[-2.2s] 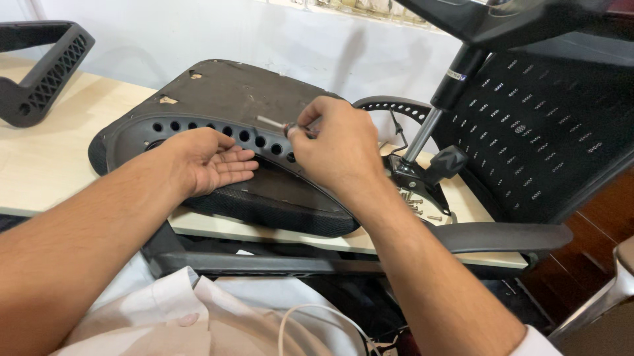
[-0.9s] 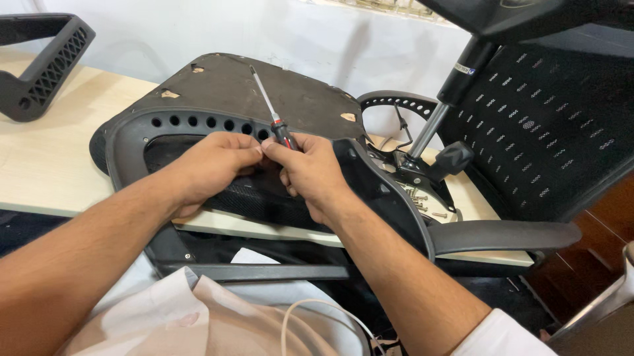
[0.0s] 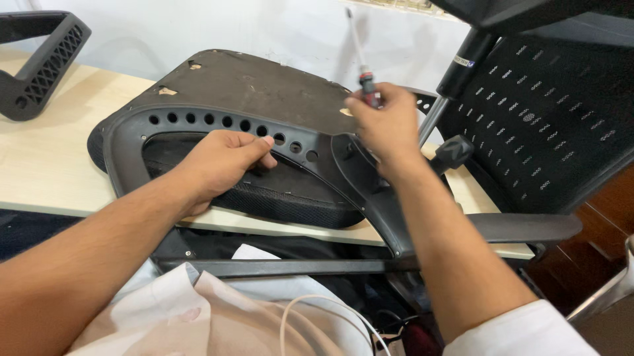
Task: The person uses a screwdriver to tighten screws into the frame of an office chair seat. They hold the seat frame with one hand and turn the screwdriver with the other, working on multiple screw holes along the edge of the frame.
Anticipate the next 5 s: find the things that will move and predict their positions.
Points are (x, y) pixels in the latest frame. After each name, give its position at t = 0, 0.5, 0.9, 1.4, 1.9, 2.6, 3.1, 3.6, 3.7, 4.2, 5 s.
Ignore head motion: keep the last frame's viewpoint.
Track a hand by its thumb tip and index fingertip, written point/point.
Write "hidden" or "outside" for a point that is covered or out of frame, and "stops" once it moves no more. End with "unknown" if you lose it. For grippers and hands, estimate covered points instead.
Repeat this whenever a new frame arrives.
red and black screwdriver: (368, 85) (396, 157) (399, 161) (304, 95) (246, 138) (230, 145) (246, 94) (236, 116) (234, 122) (228, 122) (215, 115)
black armrest frame with round holes: (125, 158) (125, 158) (125, 158) (158, 215) (147, 182) (166, 165) (173, 166) stops
left hand: (270, 142)/(271, 168) (273, 150)/(271, 176) (273, 153)/(270, 180) (178, 109)/(166, 107) (123, 145)/(123, 168) (155, 89)/(176, 121) (173, 86)/(187, 108) (176, 88)/(187, 112) (176, 89)/(187, 112) (175, 89)/(185, 112) (180, 90)/(190, 112)
right hand: (348, 104)/(354, 102) (396, 174)/(413, 170) (397, 177)/(414, 173) (301, 117)/(312, 114) (247, 160)/(252, 151) (238, 170)/(248, 137) (250, 112)/(260, 86) (244, 126)/(250, 122) (243, 128)/(249, 122) (241, 131)/(245, 120) (223, 128)/(246, 127)

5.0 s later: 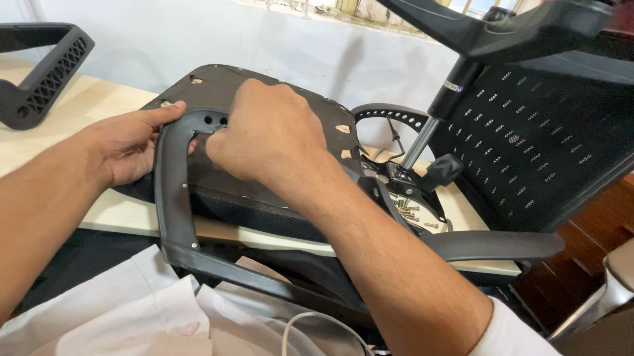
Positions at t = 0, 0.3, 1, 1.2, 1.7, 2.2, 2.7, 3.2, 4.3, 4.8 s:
red and black screwdriver: (216, 132) (215, 120) (211, 87) (210, 76) (229, 94) (226, 85) (224, 91) (223, 100) (239, 110) (225, 103)
left hand: (180, 104)/(189, 125) (183, 111)/(196, 129) (178, 103)/(192, 120) (179, 103)/(193, 120) (182, 104)/(195, 119) (184, 105)/(195, 121) (184, 106)/(194, 124) (184, 104)/(196, 120) (192, 119)/(200, 127) (190, 114)/(201, 124)
right hand: (223, 145)/(246, 143) (192, 120)/(205, 104) (195, 77)/(213, 78) (184, 57)/(216, 50) (196, 101)/(226, 57) (212, 97)/(233, 54) (224, 83)/(231, 46) (200, 99)/(208, 61) (218, 112)/(229, 75) (223, 109)/(224, 73)

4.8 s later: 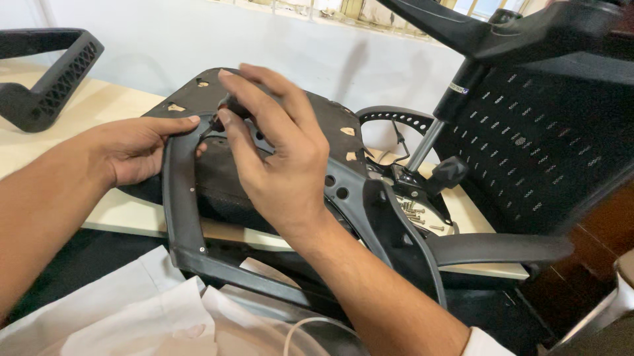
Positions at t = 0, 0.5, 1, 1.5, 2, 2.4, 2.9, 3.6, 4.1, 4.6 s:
red and black screwdriver: (226, 109) (212, 92) (210, 91) (225, 97) (228, 102) (225, 107) (226, 106) (221, 109) (232, 104) (227, 107)
right hand: (224, 115)/(224, 79) (217, 95)/(210, 46) (214, 84)/(204, 44) (230, 90)/(237, 50) (233, 100)/(234, 57) (222, 101)/(225, 63) (223, 104)/(226, 67) (224, 109)/(222, 83) (227, 114)/(242, 72) (243, 112)/(237, 70)

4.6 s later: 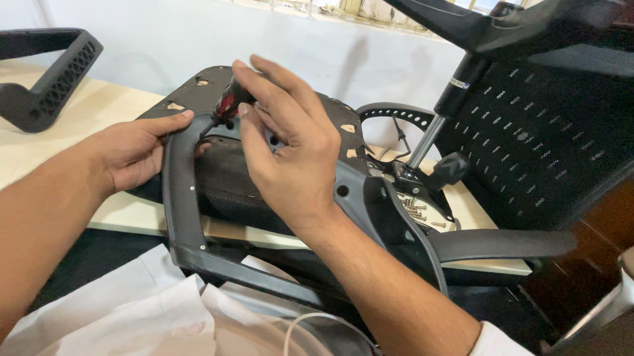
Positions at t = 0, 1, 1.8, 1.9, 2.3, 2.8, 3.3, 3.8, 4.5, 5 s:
right hand: (242, 110)/(236, 68) (246, 101)/(249, 60) (240, 102)/(245, 66) (250, 96)/(253, 57) (237, 106)/(239, 70) (235, 106)/(233, 69) (240, 101)/(239, 65) (235, 97)/(234, 65) (250, 98)/(245, 56) (244, 97)/(241, 68)

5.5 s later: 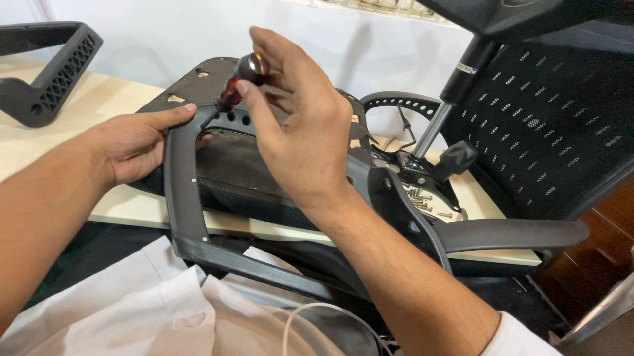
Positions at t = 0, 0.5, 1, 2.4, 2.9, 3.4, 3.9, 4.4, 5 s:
red and black screwdriver: (232, 93) (244, 89) (247, 86) (241, 91) (233, 97) (231, 97) (236, 92) (230, 85) (225, 87)
left hand: (190, 107)/(202, 120) (189, 107)/(201, 121) (196, 118)/(203, 123) stops
right hand: (245, 85)/(250, 40) (266, 78)/(271, 38) (271, 74)/(274, 35) (265, 81)/(268, 43) (251, 79)/(256, 52) (249, 85)/(251, 51) (262, 79)/(255, 47) (248, 74)/(247, 38) (238, 72)/(245, 37)

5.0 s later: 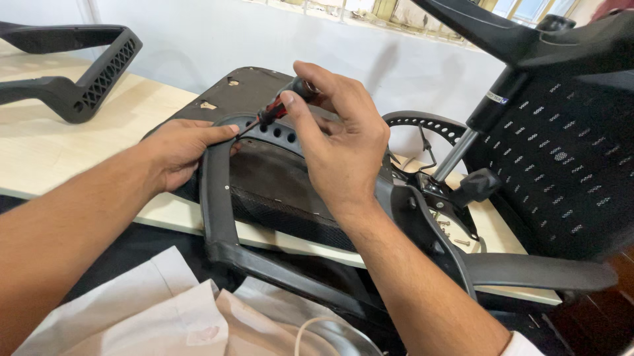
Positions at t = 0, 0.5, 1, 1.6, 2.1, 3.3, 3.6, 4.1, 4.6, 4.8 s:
red and black screwdriver: (274, 110) (287, 92) (303, 84) (301, 89) (295, 99) (302, 116) (287, 114) (289, 115) (291, 119) (300, 117)
black armrest frame with round holes: (215, 182) (226, 177) (237, 177) (244, 177) (241, 179) stops
left hand: (233, 129)/(237, 140) (242, 118)/(246, 129) (249, 120)/(258, 126) (249, 128)/(262, 128) (247, 131)/(255, 131) (244, 134)/(252, 135) stops
right hand: (288, 97)/(298, 65) (314, 78)/(329, 48) (336, 66)/(367, 32) (329, 74)/(365, 40) (321, 88)/(337, 63) (313, 82)/(319, 111) (297, 100)/(309, 105) (299, 109)/(317, 109) (301, 107)/(312, 119) (301, 129)/(302, 112)

